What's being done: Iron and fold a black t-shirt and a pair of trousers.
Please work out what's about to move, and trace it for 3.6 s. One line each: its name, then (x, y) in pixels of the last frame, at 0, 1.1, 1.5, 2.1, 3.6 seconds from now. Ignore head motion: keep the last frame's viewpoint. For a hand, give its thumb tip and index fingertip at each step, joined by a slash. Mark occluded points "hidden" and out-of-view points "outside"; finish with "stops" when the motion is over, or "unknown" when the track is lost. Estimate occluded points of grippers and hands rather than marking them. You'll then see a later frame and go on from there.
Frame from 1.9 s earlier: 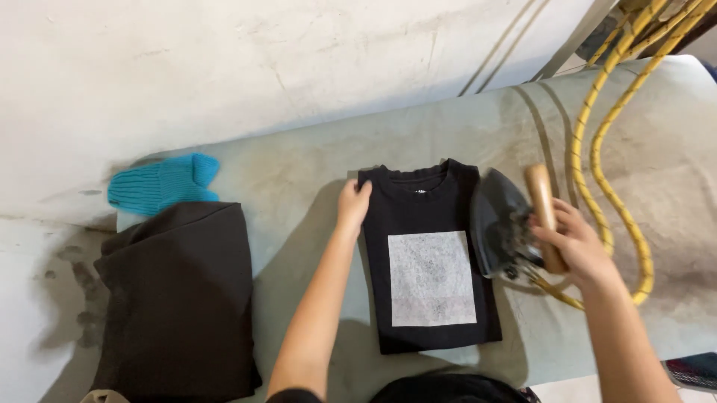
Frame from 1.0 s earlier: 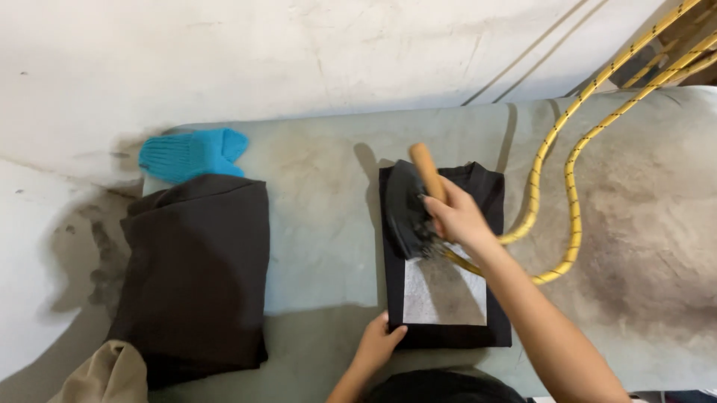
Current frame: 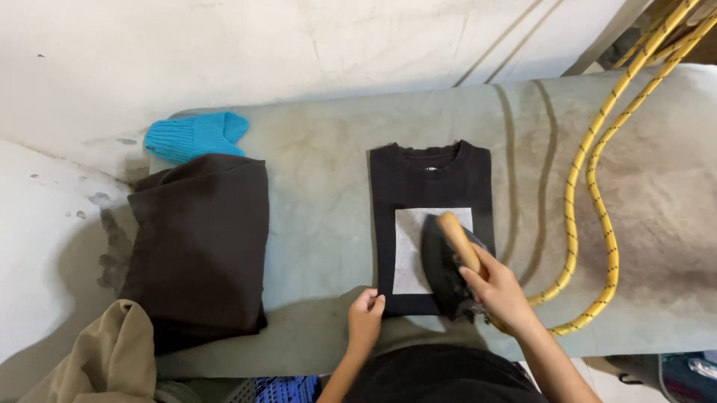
steam iron with wooden handle: (454, 266) (533, 258) stops
black t-shirt with white square print: (431, 232) (439, 236) (384, 294) (223, 230) (193, 235)
left hand: (383, 295)/(385, 294) (395, 278)/(389, 264) (311, 323)/(322, 287) (175, 292)/(163, 273) outside
right hand: (462, 271)/(465, 244) (432, 323)/(417, 321) (460, 222)/(420, 218) (288, 200)/(275, 213) (226, 338)/(204, 315)

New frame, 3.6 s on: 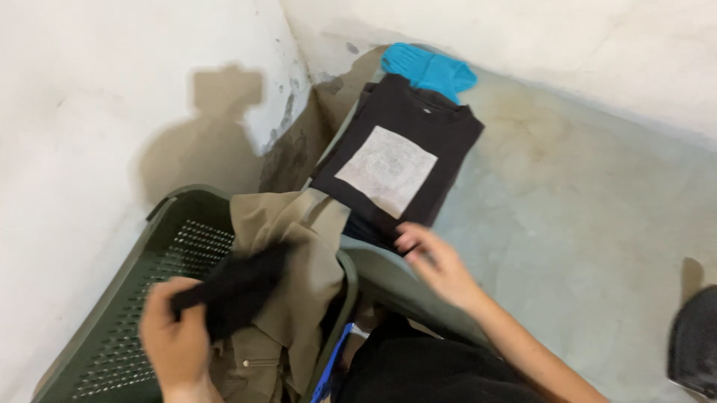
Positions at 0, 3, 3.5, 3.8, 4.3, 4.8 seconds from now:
steam iron with wooden handle: (697, 338) (697, 338) (697, 338) (697, 338) outside outside
black t-shirt with triangular logo: (233, 291) (700, 361) outside outside (605, 243) (590, 247)
left hand: (198, 295)/(195, 288) (471, 302)/(468, 295) (511, 102)/(529, 118) (597, 29)/(598, 18) (429, 223)/(423, 224) (404, 250)/(396, 254)

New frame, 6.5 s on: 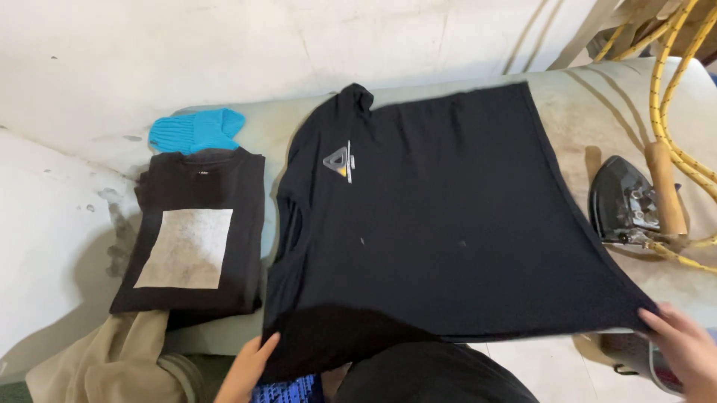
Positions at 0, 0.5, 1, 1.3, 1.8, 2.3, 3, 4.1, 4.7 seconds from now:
steam iron with wooden handle: (633, 201) (633, 201) (633, 201) (633, 201) (633, 201) (615, 212) (400, 90) (525, 262) (322, 244)
black t-shirt with triangular logo: (431, 229) (432, 107) (448, 136) (432, 195) (441, 199) (425, 202) (420, 185) (419, 199) (419, 199)
left hand: (273, 329)/(281, 326) (188, 105)/(196, 122) (200, 178)/(175, 156) (263, 265)/(247, 251) (282, 288)/(268, 266) (270, 169)/(274, 174) (277, 154)/(280, 158) (286, 315)/(294, 313) (287, 314)/(298, 317)
right hand: (644, 309)/(638, 314) (689, 129)/(686, 117) unknown

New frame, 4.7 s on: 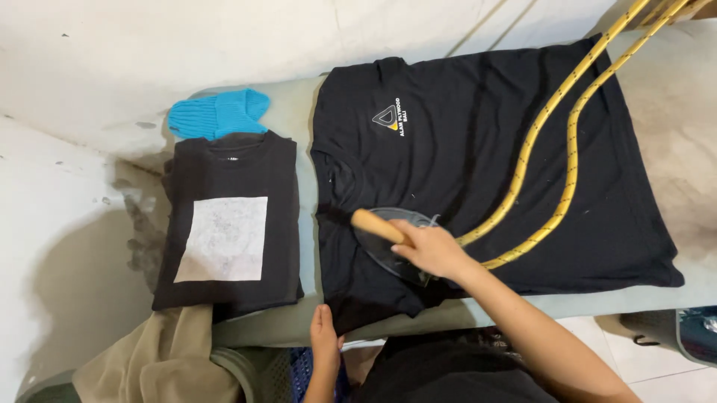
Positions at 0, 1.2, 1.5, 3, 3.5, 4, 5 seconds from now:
steam iron with wooden handle: (397, 241) (714, 180) stops
black t-shirt with triangular logo: (482, 185) (481, 174) (482, 191) (510, 230) outside (492, 134) (499, 196)
left hand: (323, 307)/(334, 309) (301, 250)/(298, 247) (299, 286)/(295, 285) (290, 153)/(278, 130) outside (280, 187)/(273, 185) (361, 236)/(348, 217)
right hand: (396, 250)/(393, 223) (625, 219)/(645, 205) (660, 251)/(669, 254) unknown

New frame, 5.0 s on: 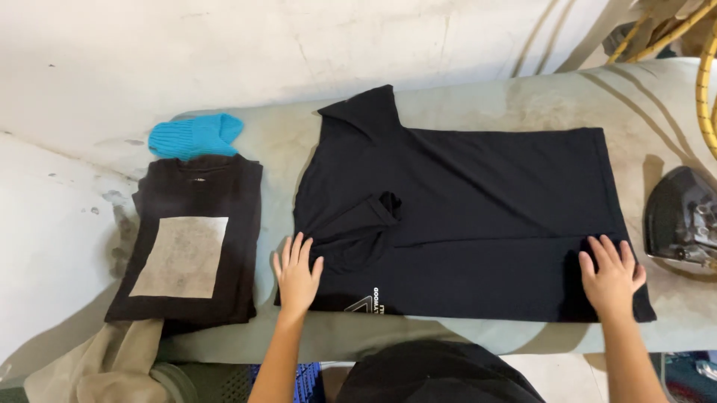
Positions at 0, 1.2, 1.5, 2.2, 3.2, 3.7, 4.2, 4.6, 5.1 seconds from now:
black t-shirt with triangular logo: (462, 222) (465, 222) (464, 220) (466, 222) (458, 240) (459, 237) (464, 250) (469, 257) (470, 256)
left hand: (320, 258)/(308, 240) (296, 289)/(298, 282) (308, 282)/(298, 269) (310, 241)/(303, 227) (311, 186)/(295, 191) (324, 124)/(314, 121) (297, 185)/(296, 179) (322, 245)/(313, 244) (325, 223)/(309, 214)
right hand: (578, 254)/(588, 237) (394, 284)/(379, 276) (393, 267)/(383, 257) (398, 243)/(393, 236) (598, 147)/(609, 145) (603, 141)/(607, 141) (647, 246)/(643, 247) (494, 228)/(494, 219) (402, 233)/(400, 232)

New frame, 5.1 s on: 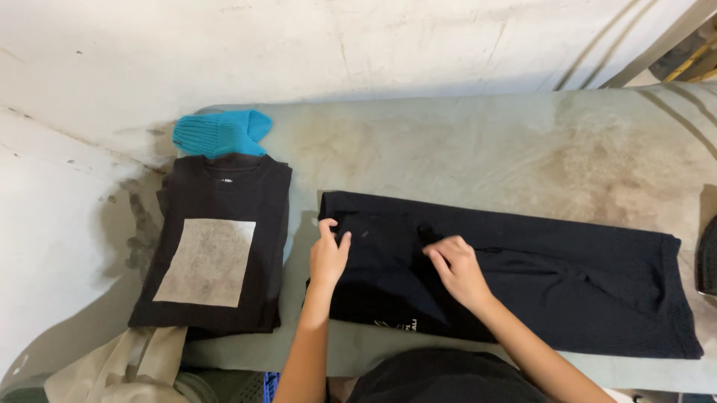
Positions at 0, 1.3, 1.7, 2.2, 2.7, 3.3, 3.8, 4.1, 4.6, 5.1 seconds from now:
black t-shirt with triangular logo: (499, 278) (488, 272) (489, 272) (486, 269) (488, 268) (493, 264) (407, 262) (402, 264) (401, 258) (437, 260)
left hand: (348, 233)/(332, 222) (345, 232)/(338, 228) (334, 231)/(325, 234) (335, 232)/(329, 233) (336, 251)/(324, 232) (427, 280)/(427, 250) (363, 242)/(380, 224) (339, 239)/(355, 235) (349, 245)/(341, 224) (413, 219)/(413, 209)
right hand: (432, 252)/(429, 250) (642, 281)/(674, 280) (646, 281)/(676, 284) (427, 258)/(421, 239) (475, 273)/(470, 257) (663, 275)/(682, 276) (460, 274)/(451, 234) (459, 258)/(453, 239) (462, 273)/(473, 264) (486, 349)/(441, 315)

